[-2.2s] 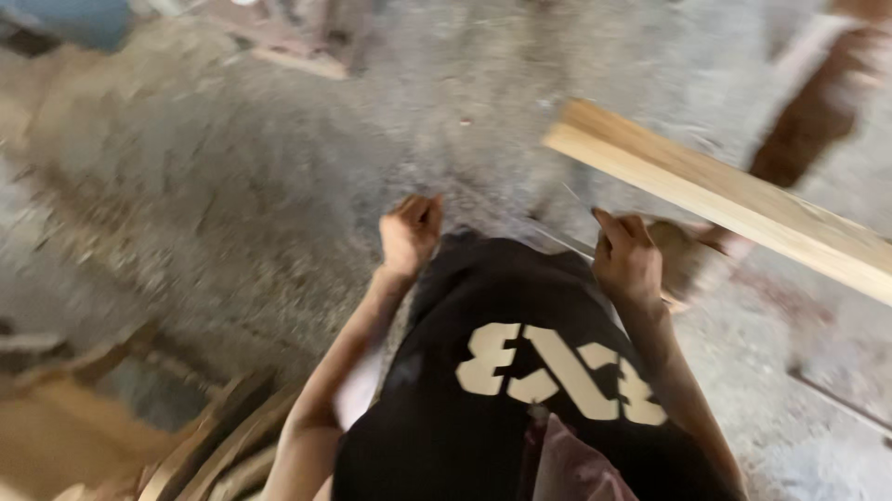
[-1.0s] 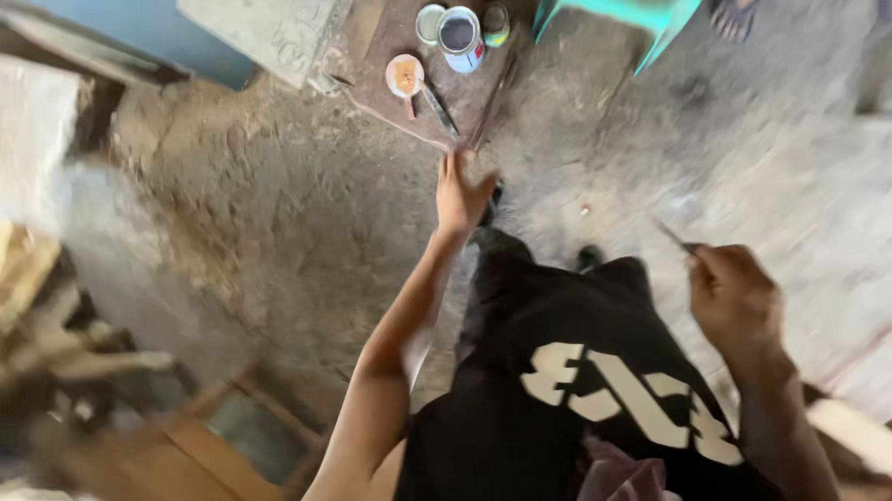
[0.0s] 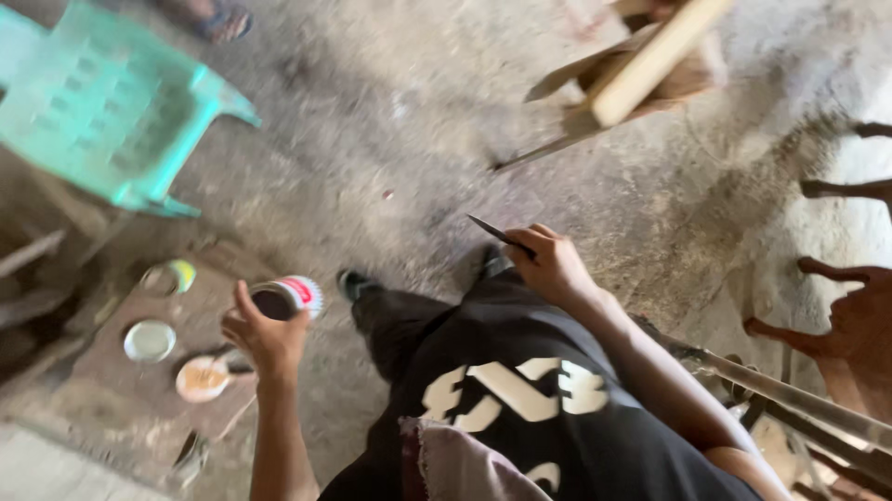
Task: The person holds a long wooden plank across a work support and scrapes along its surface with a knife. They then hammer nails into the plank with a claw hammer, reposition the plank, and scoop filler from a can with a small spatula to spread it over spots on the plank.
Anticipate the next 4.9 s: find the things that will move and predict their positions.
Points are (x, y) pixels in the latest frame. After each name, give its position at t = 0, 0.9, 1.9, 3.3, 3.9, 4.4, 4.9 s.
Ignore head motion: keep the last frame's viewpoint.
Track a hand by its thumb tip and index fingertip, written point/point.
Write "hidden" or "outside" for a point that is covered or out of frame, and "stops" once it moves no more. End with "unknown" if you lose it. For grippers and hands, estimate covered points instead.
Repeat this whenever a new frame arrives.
black-handled knife: (507, 239) (803, 173) outside outside outside outside outside
open can of grey filler: (286, 299) outside outside outside outside outside outside
left hand: (304, 302)/(233, 273) (846, 244)/outside outside outside outside outside outside
right hand: (509, 250)/(506, 235) (790, 193)/(779, 182) outside outside outside outside outside

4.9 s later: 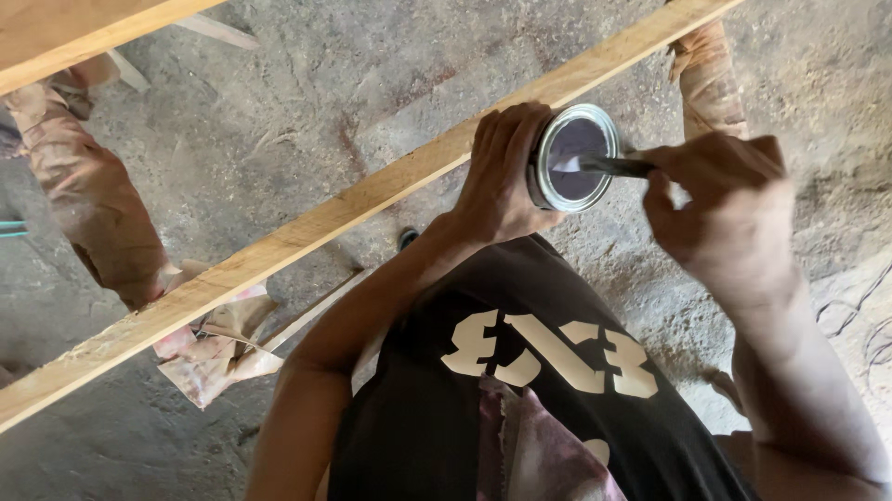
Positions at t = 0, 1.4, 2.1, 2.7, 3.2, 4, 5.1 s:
black-handled knife: (620, 167) (737, 84) (610, 70) (591, 80) (606, 86) (587, 119) (627, 80)
open can of grey filler: (570, 160) (612, 116) (493, 163) (465, 165) (461, 156) (488, 149) (517, 126)
left hand: (572, 203)/(543, 110) (612, 167)/(589, 69) (520, 174)/(454, 146) (499, 187)/(426, 146) (494, 183)/(424, 131) (499, 176)/(448, 113) (529, 166)/(481, 88)
right hand: (668, 157)/(663, 167) (784, 74)/(767, 65) (641, 56)/(637, 63) (627, 81)/(603, 73) (636, 91)/(622, 87) (628, 107)/(608, 110) (680, 66)/(655, 65)

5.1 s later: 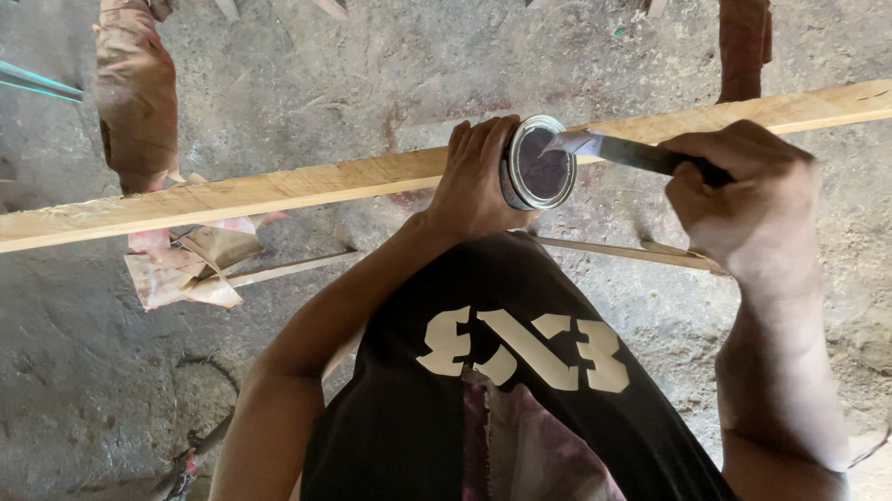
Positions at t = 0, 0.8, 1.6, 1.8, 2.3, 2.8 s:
open can of grey filler: (535, 164) (463, 168) (455, 179) (454, 180) stops
left hand: (535, 207)/(513, 117) (482, 209)/(436, 134) (469, 222)/(428, 146) (470, 223)/(431, 148) (466, 224)/(421, 150) (468, 219)/(420, 146)
right hand: (697, 161)/(675, 151) (667, 167)/(661, 164) (670, 182)/(652, 167) (664, 187)/(649, 170) (664, 184)/(644, 161) (676, 179)/(664, 150)

